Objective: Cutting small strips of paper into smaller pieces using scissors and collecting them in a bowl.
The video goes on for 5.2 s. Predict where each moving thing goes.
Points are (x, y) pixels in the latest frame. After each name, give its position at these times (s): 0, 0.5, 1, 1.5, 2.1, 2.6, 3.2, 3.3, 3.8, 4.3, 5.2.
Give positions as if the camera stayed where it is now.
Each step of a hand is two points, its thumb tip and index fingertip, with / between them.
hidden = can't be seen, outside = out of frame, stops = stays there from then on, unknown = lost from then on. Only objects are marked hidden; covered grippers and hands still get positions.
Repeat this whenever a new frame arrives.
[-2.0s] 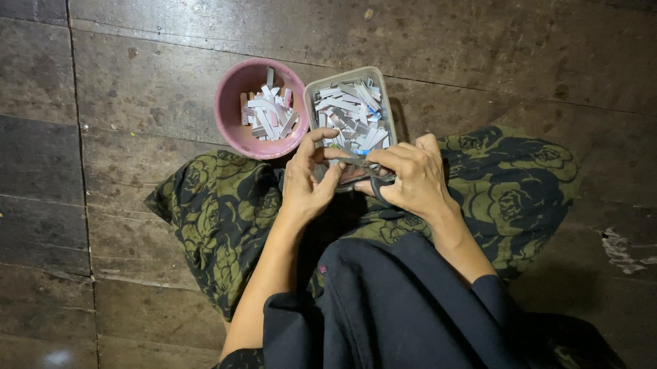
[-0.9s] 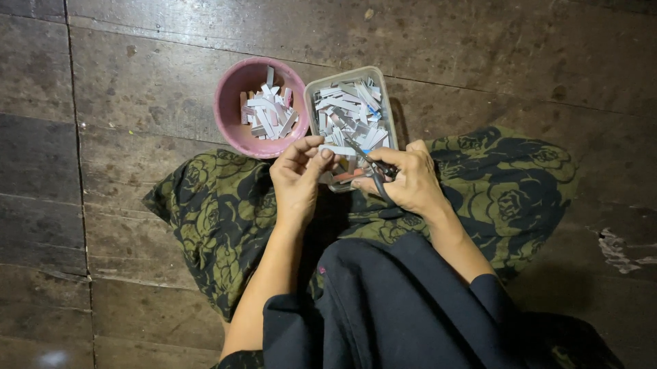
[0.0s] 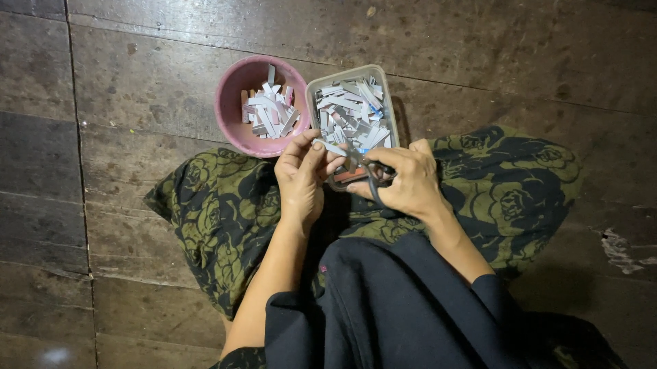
black-handled scissors: (364, 163) (362, 163) (364, 162) (366, 163) (366, 162) (366, 161) (373, 157) (371, 163) (369, 165) (369, 164) (394, 143)
white paper strip: (331, 148) (332, 148) (332, 148) (341, 151) (342, 154) (342, 154) (340, 158) (340, 160) (339, 163) (338, 162) hidden
left hand: (317, 145)/(317, 134) (319, 145)/(319, 135) (319, 145)/(319, 134) (342, 154)/(328, 131) (344, 156)/(323, 142) (343, 156)/(321, 142) (347, 156)/(322, 142) (349, 158)/(325, 143) (347, 162)/(328, 144) (347, 163)/(325, 145) (353, 165)/(346, 162)
right hand: (348, 187)/(364, 164) (347, 187)/(364, 165) (350, 181)/(362, 166) (354, 178)/(364, 159) (354, 175)/(366, 159) (357, 174)/(365, 159) (359, 180)/(375, 157) (355, 181)/(372, 159) (356, 182)/(372, 160) (360, 176)/(372, 162) (376, 163)/(391, 145)

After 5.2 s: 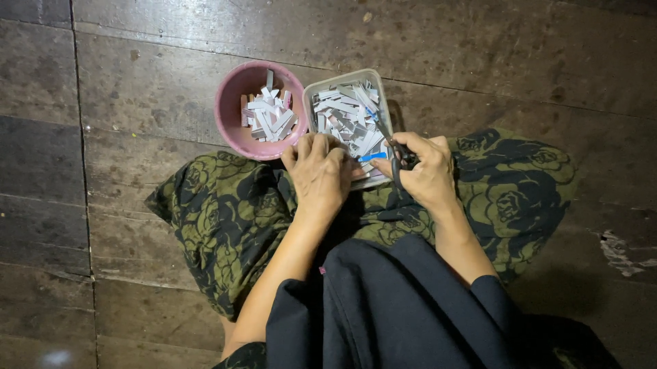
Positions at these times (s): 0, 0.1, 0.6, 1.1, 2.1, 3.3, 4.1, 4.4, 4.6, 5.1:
black-handled scissors: (390, 144) (391, 143) (368, 159) (368, 158) (376, 155) (371, 161) (366, 162) stops
left hand: (351, 166)/(343, 163) (346, 163)/(341, 160) (354, 158)/(353, 144) (353, 161)/(353, 154) (351, 160)/(348, 136) (344, 154)/(323, 135) (348, 161)/(332, 141) (347, 162)/(328, 146) stops
right hand: (372, 164)/(387, 145) (373, 161)/(388, 145) (353, 178)/(370, 157) (357, 175)/(369, 157) (360, 181)/(372, 159) (359, 184)/(373, 161) (351, 183)/(366, 160) stops

